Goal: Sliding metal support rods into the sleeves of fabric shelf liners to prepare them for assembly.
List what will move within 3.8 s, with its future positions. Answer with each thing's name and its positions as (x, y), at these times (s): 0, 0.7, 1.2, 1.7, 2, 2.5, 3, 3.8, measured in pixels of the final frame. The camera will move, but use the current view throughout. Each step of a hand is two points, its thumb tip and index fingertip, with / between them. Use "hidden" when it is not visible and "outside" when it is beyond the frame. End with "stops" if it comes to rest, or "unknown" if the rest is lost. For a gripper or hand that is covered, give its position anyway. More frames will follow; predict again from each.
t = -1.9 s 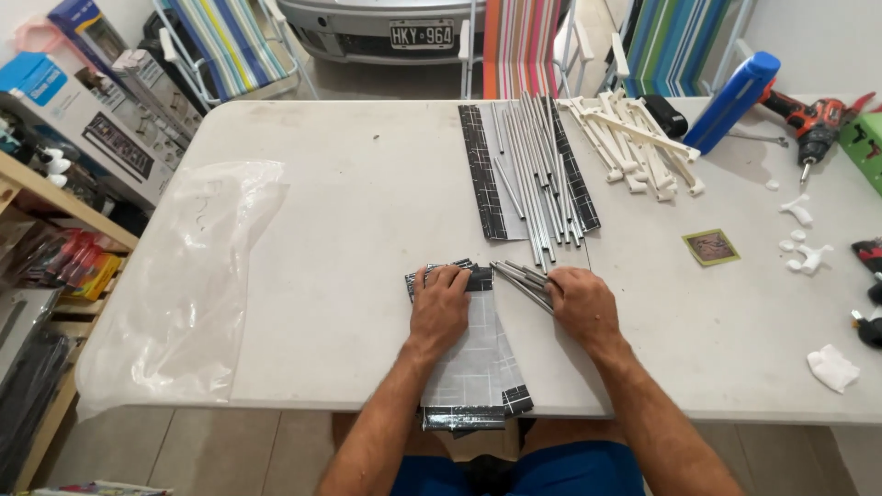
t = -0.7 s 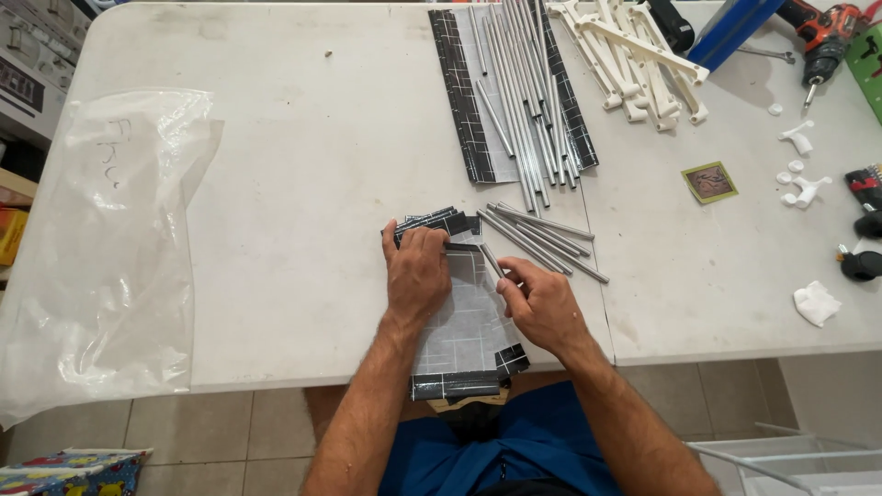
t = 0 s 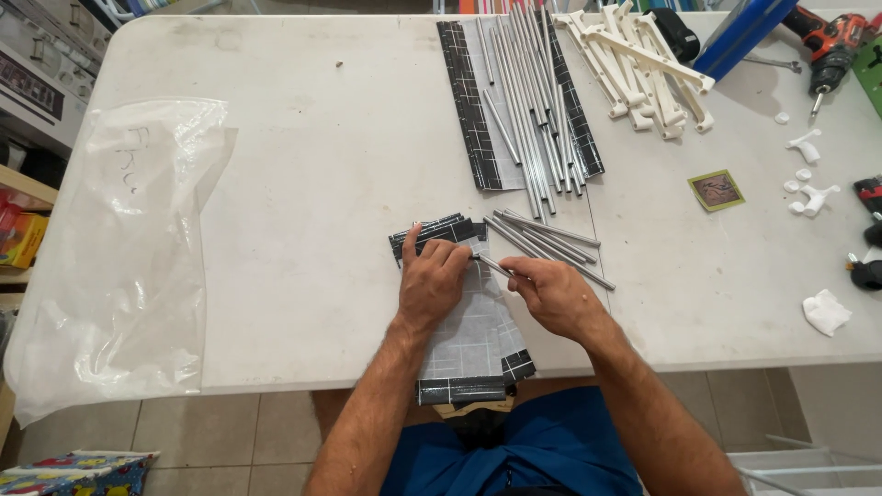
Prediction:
grey fabric liner with black ends: (459, 324) (461, 339) (460, 335) (472, 335) (465, 317) (454, 278) stops
short metal rod: (511, 276) (520, 262) (533, 253) (481, 262) (447, 241) (443, 215) stops
short metal rod: hidden hidden hidden hidden hidden hidden (552, 303) (537, 339)
left hand: (468, 257)/(467, 258) (486, 266)/(476, 261) (485, 265)/(476, 263) (513, 256)/(513, 262) (480, 237)/(488, 240) (502, 356)/(494, 325) (488, 344)/(488, 343) (484, 343)/(486, 343)
right hand: (512, 280)/(495, 265) (519, 263)/(512, 259) (567, 253)/(570, 250) (517, 252)/(523, 273) (566, 242)/(565, 242) (530, 276)/(544, 266) (579, 320)/(558, 303) (562, 336)/(537, 329)

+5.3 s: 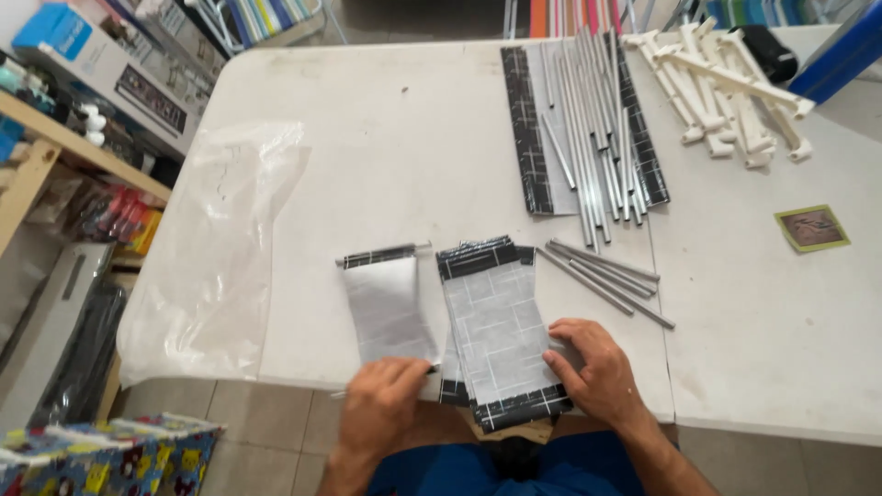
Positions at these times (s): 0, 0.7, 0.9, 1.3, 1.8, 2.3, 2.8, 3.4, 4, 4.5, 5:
grey fabric liner with black ends: (387, 310) (365, 262) (362, 244) stops
grey fabric liner with black ends: (499, 335) (499, 335) (499, 335) (511, 335) (514, 339) (494, 364) (494, 371) (490, 380) (491, 387) (486, 399) (482, 395)
short metal rod: (383, 254) (367, 182) stops
short metal rod: (386, 382) (350, 311) stops
short metal rod: hidden hidden hidden hidden (578, 289) (566, 312) (560, 319) (567, 314) stops
left hand: (420, 376)/(429, 365) (412, 238)/(385, 203) (410, 213)/(388, 185) (491, 266)/(496, 248) (499, 265)/(507, 265) (520, 284)/(505, 279) (523, 291)/(505, 289) (513, 295)/(509, 297) (509, 301)/(518, 302) (521, 323)/(515, 323) (522, 336)/(521, 316)
right hand: (546, 354)/(552, 334) (546, 354)/(551, 336) (548, 350)/(552, 338) (556, 343)/(561, 324) (595, 312)/(594, 301) (582, 329)/(571, 315) (575, 338)/(565, 320) (593, 323)/(578, 310) (607, 310)/(594, 316) (600, 311)/(589, 316) (597, 311)/(586, 313)

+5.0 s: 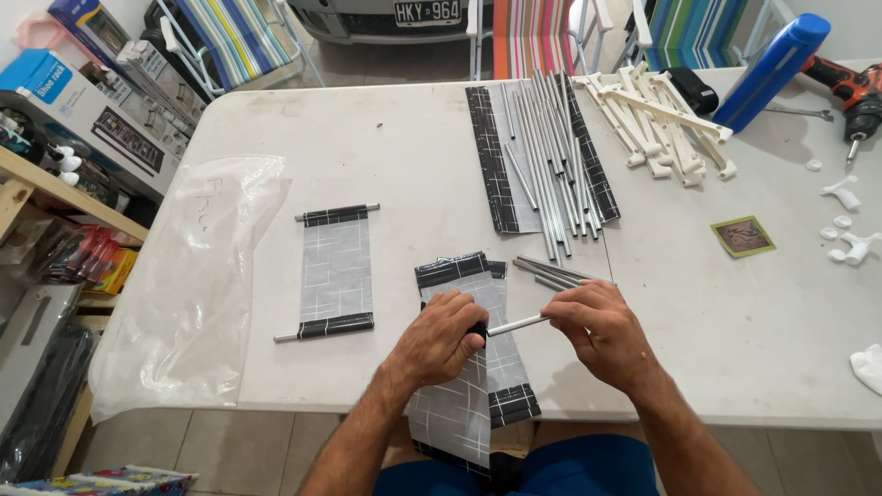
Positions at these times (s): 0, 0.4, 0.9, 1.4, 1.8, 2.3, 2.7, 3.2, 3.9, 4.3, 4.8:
grey fabric liner with black ends: (451, 400) (453, 394) (458, 391) (462, 390) (473, 379) (477, 380) (482, 384) (473, 365) (456, 300) (450, 302) (451, 307)
short metal rod: (526, 322) (522, 316) (524, 316) (528, 313) (526, 314) (528, 315) (508, 316) (484, 297) (447, 242) stops
short metal rod: hidden hidden hidden hidden hidden hidden hidden hidden (577, 297) (560, 323) (545, 358)
left hand: (484, 342)/(486, 326) (486, 335)/(487, 324) (489, 324)/(484, 319) (489, 323)/(484, 319) (487, 310)/(482, 304) (491, 319)/(492, 310) (507, 323)/(504, 312) (522, 304)/(521, 298) (488, 336)/(488, 326) (500, 382)/(492, 360) (501, 376)/(495, 374)
right hand: (551, 315)/(542, 318) (551, 311)/(543, 317) (556, 315)/(547, 318) (556, 312)/(547, 314) (556, 324)/(542, 328) (558, 315)/(548, 327) (542, 320)/(533, 322) (535, 262)/(517, 268) (585, 315)/(587, 307) (569, 335)/(571, 337) (562, 370)/(555, 360)

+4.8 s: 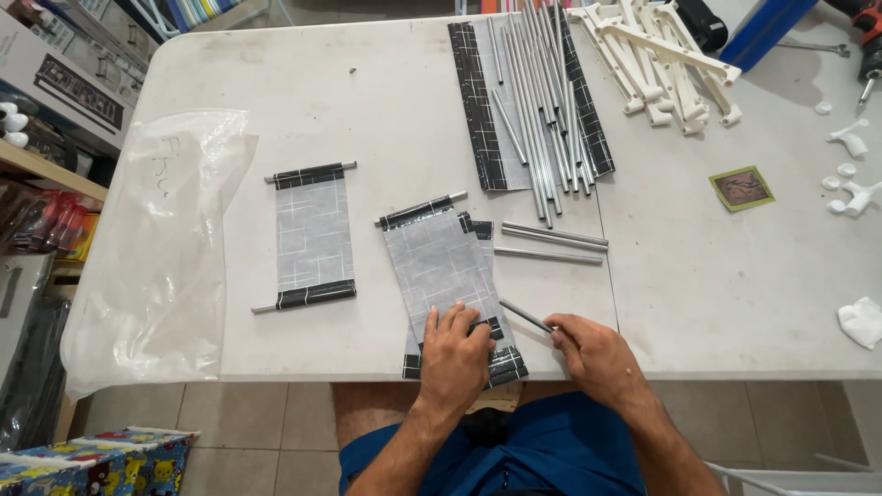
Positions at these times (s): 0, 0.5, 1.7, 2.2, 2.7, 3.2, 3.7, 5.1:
grey fabric liner with black ends: (438, 273) (444, 273) (447, 271) (443, 273) (447, 270) (406, 164) (263, 181) (292, 235)
short metal rod: (420, 209) (420, 209) (420, 209) (420, 209) (420, 209) (445, 228) (284, 151) (295, 171)
short metal rod: (536, 322) (542, 336) (524, 333) (459, 337) (456, 327) (367, 109) (273, 210) (311, 295)
left hand: (490, 342)/(484, 340) (495, 339)/(489, 339) (489, 339)/(485, 338) (482, 336)/(478, 333) (471, 331)/(484, 324) (360, 117)/(372, 113) (269, 219)/(296, 203) (432, 240)/(439, 240)
right hand: (553, 335)/(546, 324) (559, 349)/(550, 339) (552, 330)/(541, 331) (507, 331)/(502, 318) (502, 331)/(490, 315) (527, 310)/(535, 292) (516, 317)/(523, 297) (547, 272)/(547, 269)

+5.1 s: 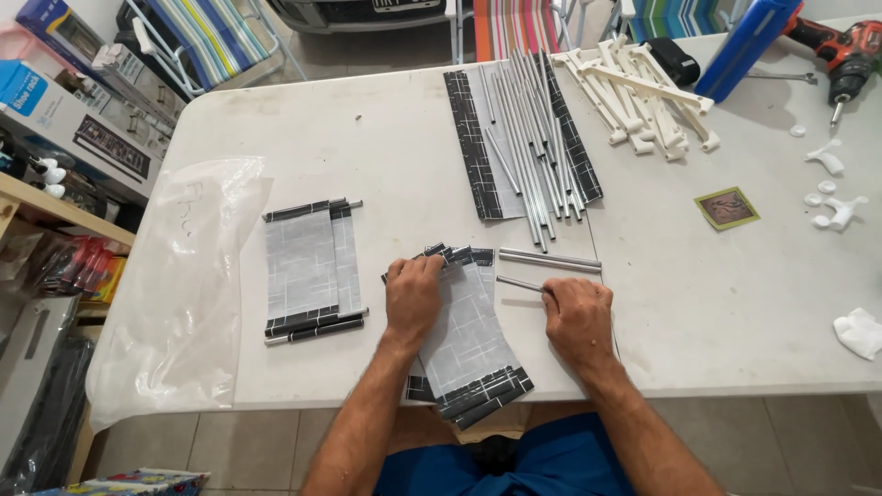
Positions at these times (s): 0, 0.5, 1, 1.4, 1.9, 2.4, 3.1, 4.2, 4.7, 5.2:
grey fabric liner with black ends: (462, 335) (468, 383) (468, 391) (468, 396) (478, 398) (465, 373) (460, 380) (286, 289) (300, 285) (300, 285)
grey fabric liner with black ends: hidden hidden hidden hidden hidden hidden hidden (458, 336) (470, 340) (445, 369)
short metal rod: (537, 288) (526, 301) (518, 303) (518, 302) (513, 309) (500, 314) (461, 307) (305, 219) stops
short metal rod: (550, 263) (550, 263) (550, 263) (550, 263) (550, 263) (550, 263) (550, 263) (550, 263) (539, 272) (530, 288)
left hand: (432, 268)/(439, 268) (478, 331)/(468, 300) (479, 340)/(473, 307) (478, 339)/(479, 312) (480, 322)/(485, 312) (494, 315)/(486, 308) (500, 299)/(498, 301) (340, 218)/(344, 200) (439, 287)/(433, 267) (453, 296)/(465, 297)
right hand: (543, 294)/(542, 292) (537, 302)/(524, 298) (535, 300)/(521, 299) (542, 290)/(528, 297) (551, 296)/(527, 300) (541, 307)/(536, 314) (514, 273)/(502, 263) (512, 317)/(523, 294) (547, 280)/(548, 272) (541, 289)/(529, 285)

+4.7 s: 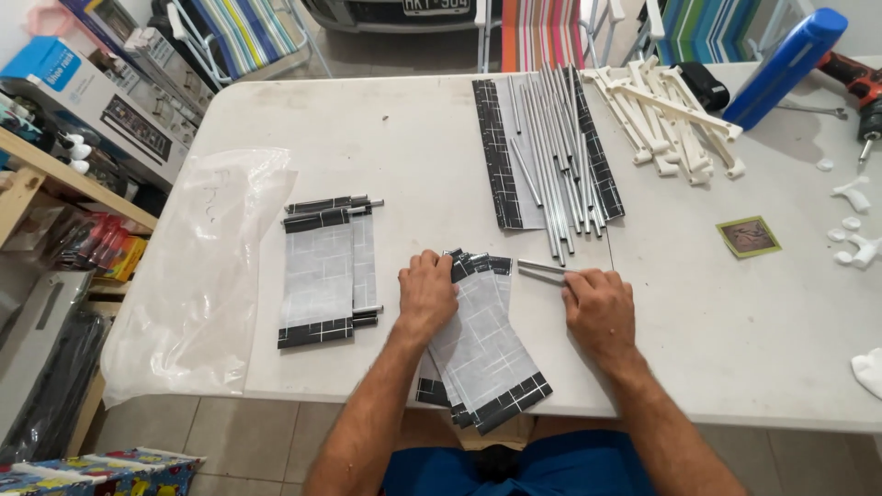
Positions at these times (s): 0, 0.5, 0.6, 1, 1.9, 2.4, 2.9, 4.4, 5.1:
grey fabric liner with black ends: (482, 342) (457, 369) (456, 383) (461, 382) (475, 378) (465, 285) (463, 306) (503, 374) (506, 377)
short metal rod: (558, 280) (550, 295) (540, 305) (524, 299) (526, 304) (572, 290) (576, 304) (533, 344) (534, 338)
left hand: (454, 287)/(450, 267) (469, 297)/(481, 299) (472, 309)/(485, 303) (477, 324)/(486, 309) (486, 312)/(486, 295) (460, 295)/(467, 294) (461, 331)/(466, 329) (462, 383)/(466, 334) (481, 361)/(476, 330)
right hand: (563, 289)/(565, 280) (558, 297)/(546, 292) (548, 304)/(532, 301) (539, 297)/(524, 297) (553, 304)/(540, 312) (575, 297)/(572, 286) (580, 311)/(576, 299) (553, 332)/(538, 329) (559, 322)/(544, 327)

